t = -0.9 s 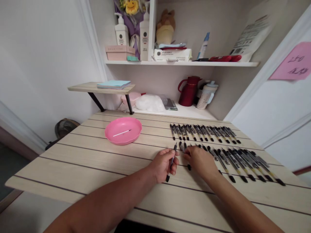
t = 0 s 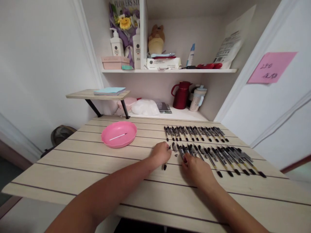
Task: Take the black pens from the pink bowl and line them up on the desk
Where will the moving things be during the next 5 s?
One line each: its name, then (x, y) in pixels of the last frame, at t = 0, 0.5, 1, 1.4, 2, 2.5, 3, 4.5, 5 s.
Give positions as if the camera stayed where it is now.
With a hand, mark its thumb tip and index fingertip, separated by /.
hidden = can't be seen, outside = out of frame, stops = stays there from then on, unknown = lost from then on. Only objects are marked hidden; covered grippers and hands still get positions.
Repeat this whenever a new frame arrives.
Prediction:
black pen: (167, 159) (170, 159) (171, 160) (171, 159) (171, 159) (172, 159) (173, 155) stops
left hand: (170, 151)/(170, 150) (171, 151)/(171, 149) (170, 152)/(172, 149) (170, 152)/(172, 149) (170, 152)/(171, 149) (172, 153)/(171, 148) (170, 151)/(172, 147) (169, 144)/(168, 145) (170, 144)/(169, 144)
right hand: (185, 163)/(186, 163) (180, 157)/(182, 160) (179, 155)/(181, 159) (176, 154)/(178, 158) (176, 154)/(179, 158) (178, 153)/(180, 157) (173, 166)/(175, 165) (232, 190)/(226, 190) (268, 189)/(252, 187)

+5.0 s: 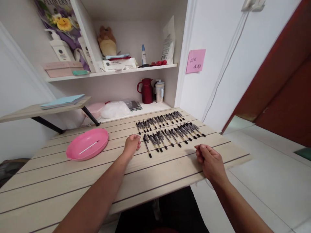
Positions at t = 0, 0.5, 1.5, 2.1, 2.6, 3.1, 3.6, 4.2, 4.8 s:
black pen: hidden hidden hidden hidden (179, 114) (180, 113) (180, 115) (177, 110) (140, 127)
left hand: (141, 138)/(140, 138) (141, 138)/(141, 138) (141, 139)/(141, 140) (141, 140)/(141, 141) (142, 138)/(142, 140) (143, 138)/(142, 141) (143, 138)/(143, 141) (142, 136)/(142, 139) (141, 123)/(142, 126)
right hand: (201, 145)/(196, 147) (200, 146)/(195, 148) (189, 140)/(190, 147) (176, 130)/(177, 134) (188, 113)/(189, 116) (180, 112)/(180, 112) (181, 115)/(182, 116) (180, 113)/(180, 116) (164, 115)/(166, 119)

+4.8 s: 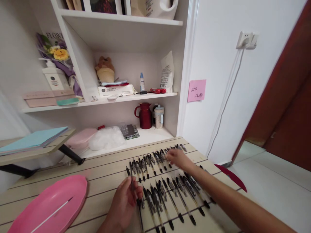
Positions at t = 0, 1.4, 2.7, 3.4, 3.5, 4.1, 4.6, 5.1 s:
black pen: (133, 184) (130, 201) (126, 232) outside outside outside outside outside
left hand: (134, 178)/(135, 180) (134, 189)/(137, 193) outside outside outside outside outside outside
right hand: (167, 157)/(169, 162) (175, 161)/(179, 165) (140, 200)/(144, 191) (137, 205)/(142, 192) (135, 209)/(140, 195) (132, 213)/(138, 195) (133, 225)/(134, 213) (131, 224)/(132, 213)

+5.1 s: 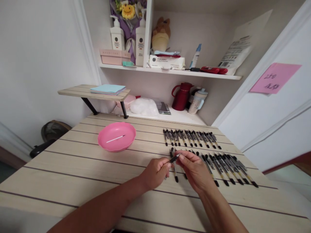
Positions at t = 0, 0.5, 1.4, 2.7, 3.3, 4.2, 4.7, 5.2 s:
black pen: (171, 161) (170, 161) (170, 160) (161, 151) (163, 153) (163, 156) (162, 153) (121, 133)
clear and black pen cap: hidden hidden hidden (164, 172) (180, 143) (170, 150) (167, 147) (123, 130)
left hand: (170, 164)/(174, 171) (171, 165)/(173, 172) (171, 164)/(173, 171) (161, 154)/(165, 159) (162, 156)/(166, 163) (163, 162)/(168, 165) (163, 156)/(167, 158) (121, 135)/(119, 138)
right hand: (180, 157)/(177, 153) (178, 157)/(177, 155) (178, 155)/(175, 153) (168, 153)/(167, 150) (181, 144)/(181, 138) (170, 152)/(169, 147) (177, 154)/(177, 148) (198, 189)/(195, 186)

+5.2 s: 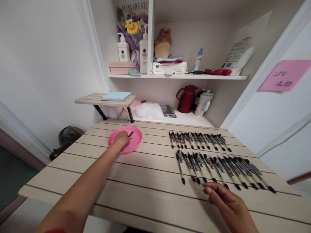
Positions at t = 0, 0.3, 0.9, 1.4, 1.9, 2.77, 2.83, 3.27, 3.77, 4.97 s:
black pen: hidden hidden (226, 141) (226, 141) (226, 141) (178, 141) (178, 141) (193, 149) (197, 153) (202, 152)
left hand: (129, 138)/(128, 140) (132, 137)/(128, 138) (185, 160)/(187, 162) (178, 153)/(178, 155) (176, 152)/(176, 154) (181, 137)/(183, 141) (181, 138)/(183, 142) (195, 150)/(198, 155) (199, 154)/(202, 159) (204, 156)/(206, 161)
right hand: (207, 191)/(204, 189) (219, 186)/(215, 185) (237, 141)/(236, 145) (227, 139)/(228, 140) (230, 145)/(229, 146) (232, 134)/(231, 135) (234, 137)/(233, 137) (227, 135)/(223, 136) (215, 138)/(211, 139) (216, 143)/(208, 142)

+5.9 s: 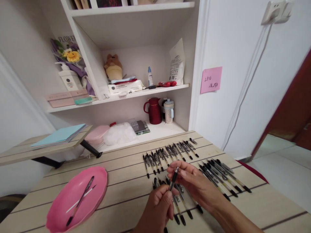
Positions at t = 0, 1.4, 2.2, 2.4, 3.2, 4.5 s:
black pen: (172, 184) (164, 179) (169, 184) (170, 184) (167, 184) (82, 200)
clear and black pen cap: (193, 140) (191, 140) (183, 152) (181, 158) (171, 170) (85, 190)
left hand: (174, 192)/(179, 196) (166, 184)/(171, 188) (169, 191)/(175, 193) (170, 192)/(176, 194) (169, 191)/(174, 193) (77, 201)/(74, 207)
right hand: (179, 173)/(174, 171) (192, 139)/(192, 140) (183, 156)/(181, 146) (181, 161)/(177, 153) (171, 174)/(170, 172) (168, 177)/(165, 178)

